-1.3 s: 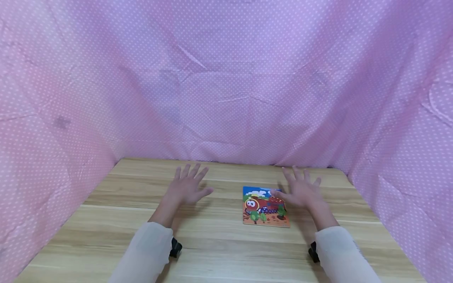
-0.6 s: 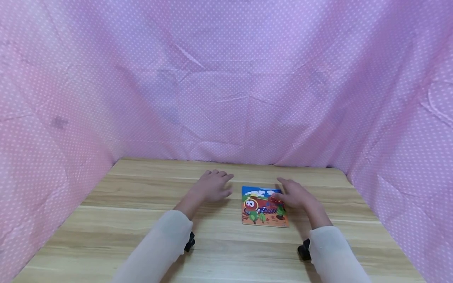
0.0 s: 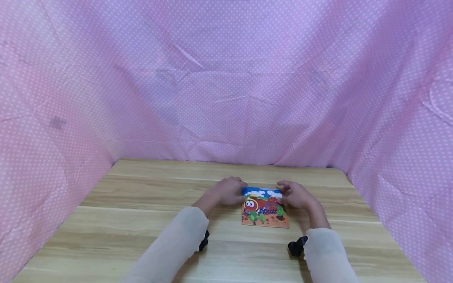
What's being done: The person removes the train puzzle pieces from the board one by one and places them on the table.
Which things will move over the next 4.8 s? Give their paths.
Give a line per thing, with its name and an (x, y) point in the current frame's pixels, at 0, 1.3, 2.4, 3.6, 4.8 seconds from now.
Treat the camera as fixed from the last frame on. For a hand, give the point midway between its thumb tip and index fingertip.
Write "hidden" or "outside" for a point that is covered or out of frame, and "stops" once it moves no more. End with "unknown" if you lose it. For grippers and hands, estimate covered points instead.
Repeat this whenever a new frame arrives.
right hand: (277, 194) (280, 199) (279, 199) (260, 202) (260, 202)

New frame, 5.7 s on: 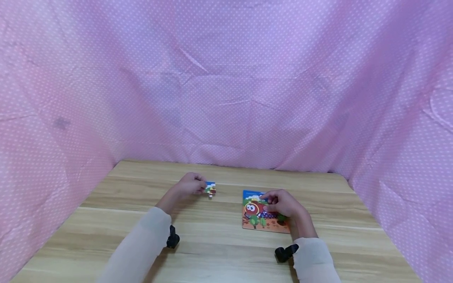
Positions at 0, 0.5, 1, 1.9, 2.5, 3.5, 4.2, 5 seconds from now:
corner puzzle piece with blue sky, white smoke and yellow chimney: (210, 188) (189, 185) (180, 187) stops
left hand: (204, 186) (182, 184) (172, 187) (171, 187) (187, 179) (238, 190) (255, 202) (255, 203)

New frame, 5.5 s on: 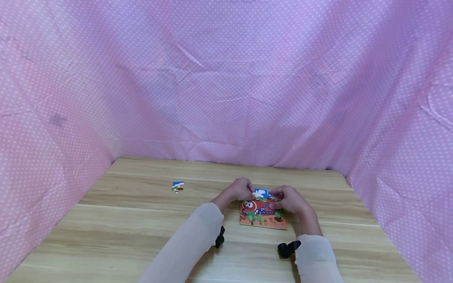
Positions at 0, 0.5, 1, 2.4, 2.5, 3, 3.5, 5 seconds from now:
blue puzzle piece with white cloud: (261, 194) (261, 194) (256, 189) (218, 178) (215, 178) (201, 181) (199, 183) (195, 185)
left hand: (253, 197) (254, 195) (248, 189) (209, 179) (206, 179) (191, 181) (188, 184) (185, 185)

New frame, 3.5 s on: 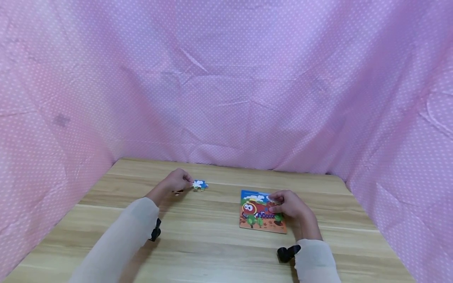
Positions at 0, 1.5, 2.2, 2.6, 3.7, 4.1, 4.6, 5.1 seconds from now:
left hand: (189, 186) (186, 187) (213, 187) (232, 189) (267, 205) stops

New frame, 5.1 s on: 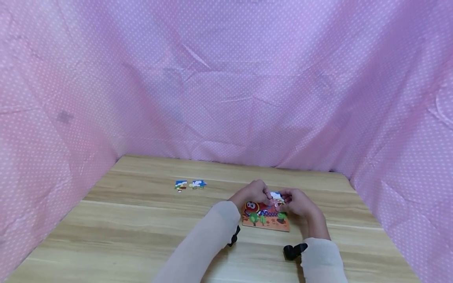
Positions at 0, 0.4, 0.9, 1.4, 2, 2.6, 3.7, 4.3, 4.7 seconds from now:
corner puzzle piece with white cloud and red train roof: (277, 198) (277, 198) (277, 199) (275, 198) (262, 197) (239, 191) (218, 182) stops
left hand: (271, 204) (271, 205) (271, 205) (268, 204) (256, 203) (232, 195) (211, 187) stops

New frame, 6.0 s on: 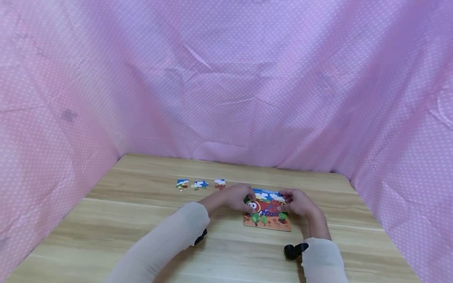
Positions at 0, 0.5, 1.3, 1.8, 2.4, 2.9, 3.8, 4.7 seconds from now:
puzzle piece with red train face: (253, 206) (254, 207) (253, 206) (253, 205) (253, 203) (250, 198) (222, 196) (199, 193)
left hand: (254, 209) (254, 210) (255, 208) (253, 206) (251, 201) (246, 196) (217, 194) (193, 191)

